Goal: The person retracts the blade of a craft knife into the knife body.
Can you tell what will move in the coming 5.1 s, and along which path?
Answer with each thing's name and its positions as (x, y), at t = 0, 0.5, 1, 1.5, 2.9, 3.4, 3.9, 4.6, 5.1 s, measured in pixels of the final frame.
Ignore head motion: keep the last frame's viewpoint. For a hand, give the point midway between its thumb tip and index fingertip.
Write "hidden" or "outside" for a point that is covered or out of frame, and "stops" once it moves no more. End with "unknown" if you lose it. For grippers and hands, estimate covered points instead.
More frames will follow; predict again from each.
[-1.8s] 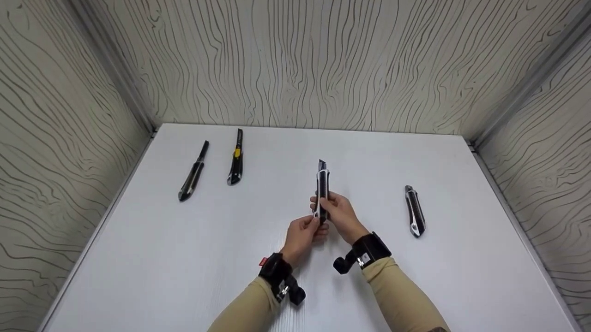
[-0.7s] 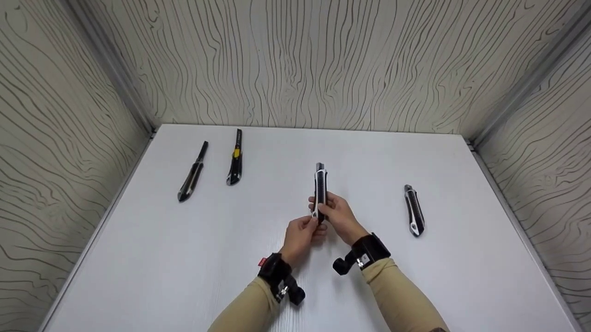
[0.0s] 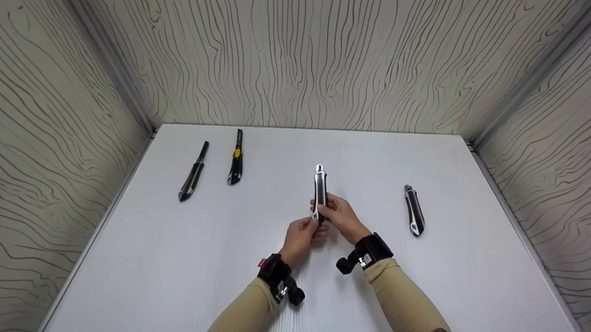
silver and black craft knife: (320, 195) (326, 199) (351, 201) (382, 204) (397, 210) (398, 210) (395, 204) stops
left hand: (328, 229) (333, 233) (353, 237) (376, 241) (356, 239) (347, 237) (318, 221) (261, 200) (240, 191)
right hand: (324, 209) (331, 211) (355, 215) (384, 219) (404, 226) (407, 225) (382, 210) (321, 209) (308, 210)

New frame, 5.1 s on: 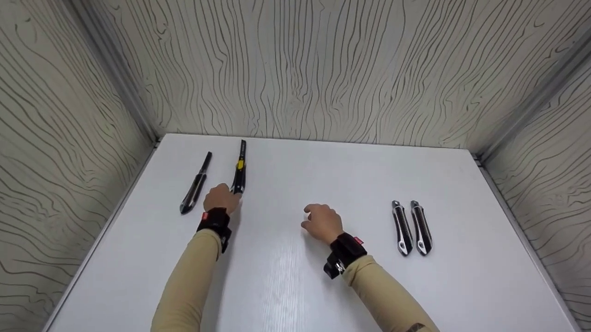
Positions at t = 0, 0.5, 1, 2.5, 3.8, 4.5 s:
black craft knife with yellow slider: (239, 172) (240, 171) (240, 171) (281, 172) (335, 198) (337, 200)
left hand: (242, 205) (248, 203) (246, 199) (283, 203) (331, 229) (335, 234)
right hand: (311, 226) (310, 225) (313, 226) (327, 223) (342, 199) (343, 203)

